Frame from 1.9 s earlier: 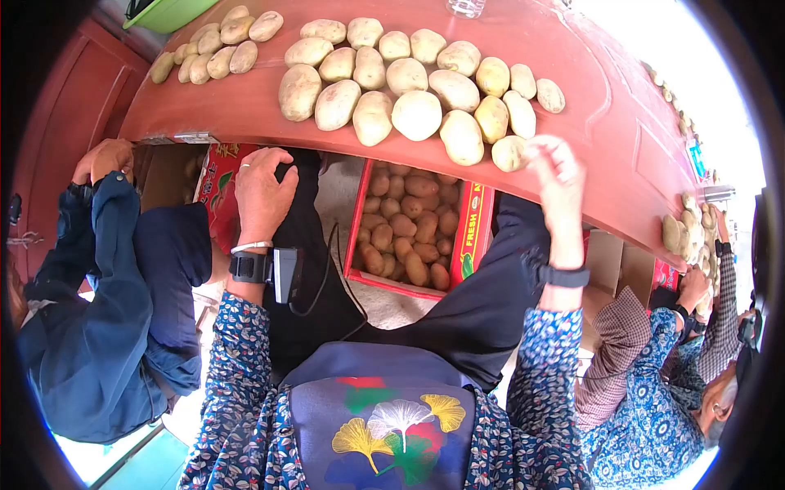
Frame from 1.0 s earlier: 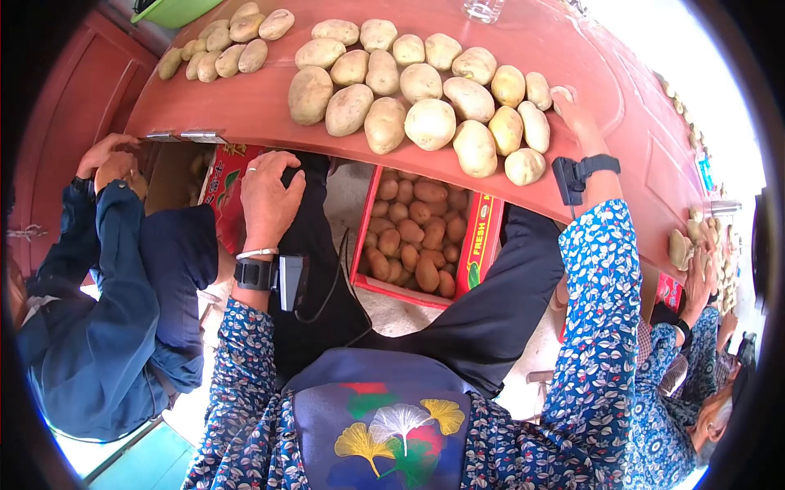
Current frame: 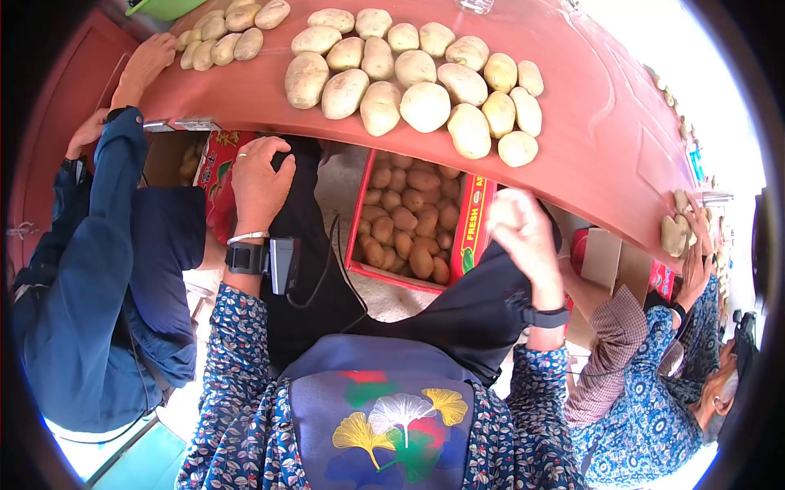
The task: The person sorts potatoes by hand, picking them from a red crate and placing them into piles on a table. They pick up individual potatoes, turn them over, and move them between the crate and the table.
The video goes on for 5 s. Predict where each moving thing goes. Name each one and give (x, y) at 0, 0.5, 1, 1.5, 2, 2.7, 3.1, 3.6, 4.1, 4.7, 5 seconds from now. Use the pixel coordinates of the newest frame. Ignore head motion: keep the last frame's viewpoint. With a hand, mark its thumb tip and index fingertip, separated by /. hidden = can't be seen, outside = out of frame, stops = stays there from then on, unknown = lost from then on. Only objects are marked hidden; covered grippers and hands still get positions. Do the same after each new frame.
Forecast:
small pale oval potato: (503, 216) (373, 246) stops
round pale yellow potato: (518, 148) (518, 148) (518, 148) (512, 149) (504, 198) (438, 235) stops
long pale potato: (526, 110) (526, 110) (526, 110) (526, 110) (526, 110) (526, 110) (526, 110) (525, 107) (544, 173) (410, 233) (404, 256)
right hand: (492, 226)/(500, 200) (378, 261)/(368, 243) (440, 209)/(437, 189) (502, 155)/(523, 137) (505, 202)/(508, 178) (450, 239)/(451, 227) (532, 129)/(541, 112) (523, 121)/(535, 101) (539, 184)/(557, 159) (407, 255)/(404, 226) (400, 275)/(397, 270)

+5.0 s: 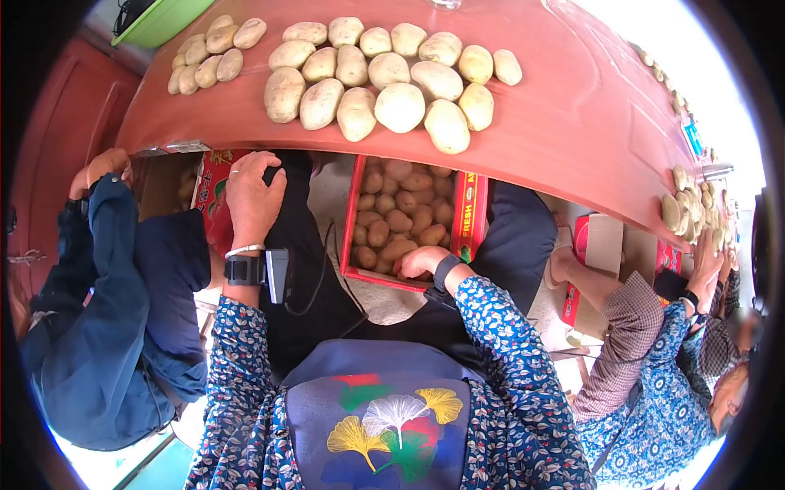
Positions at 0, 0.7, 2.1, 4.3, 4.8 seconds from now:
small pale oblong potato: (507, 67) (507, 67) (512, 157) (396, 268) (396, 268)
right hand: (399, 279)/(397, 275) (516, 42)/(518, 34) (502, 168)/(506, 133) (544, 124)/(552, 116) (464, 97)/(490, 87)

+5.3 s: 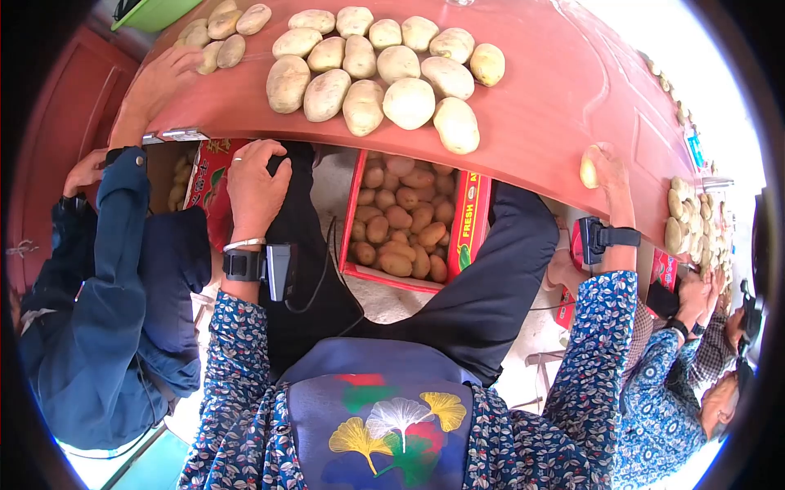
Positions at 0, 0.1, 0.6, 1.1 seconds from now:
yellowish oval potato: (592, 168) (590, 166) (576, 167) (576, 155)
left hand: (284, 162)/(280, 152) (285, 163)/(281, 152) (288, 163)/(283, 153) (379, 148)/(383, 119)
right hand: (583, 147)/(587, 144) (580, 148)/(585, 147) (562, 146)/(569, 150) (566, 145)/(571, 150)

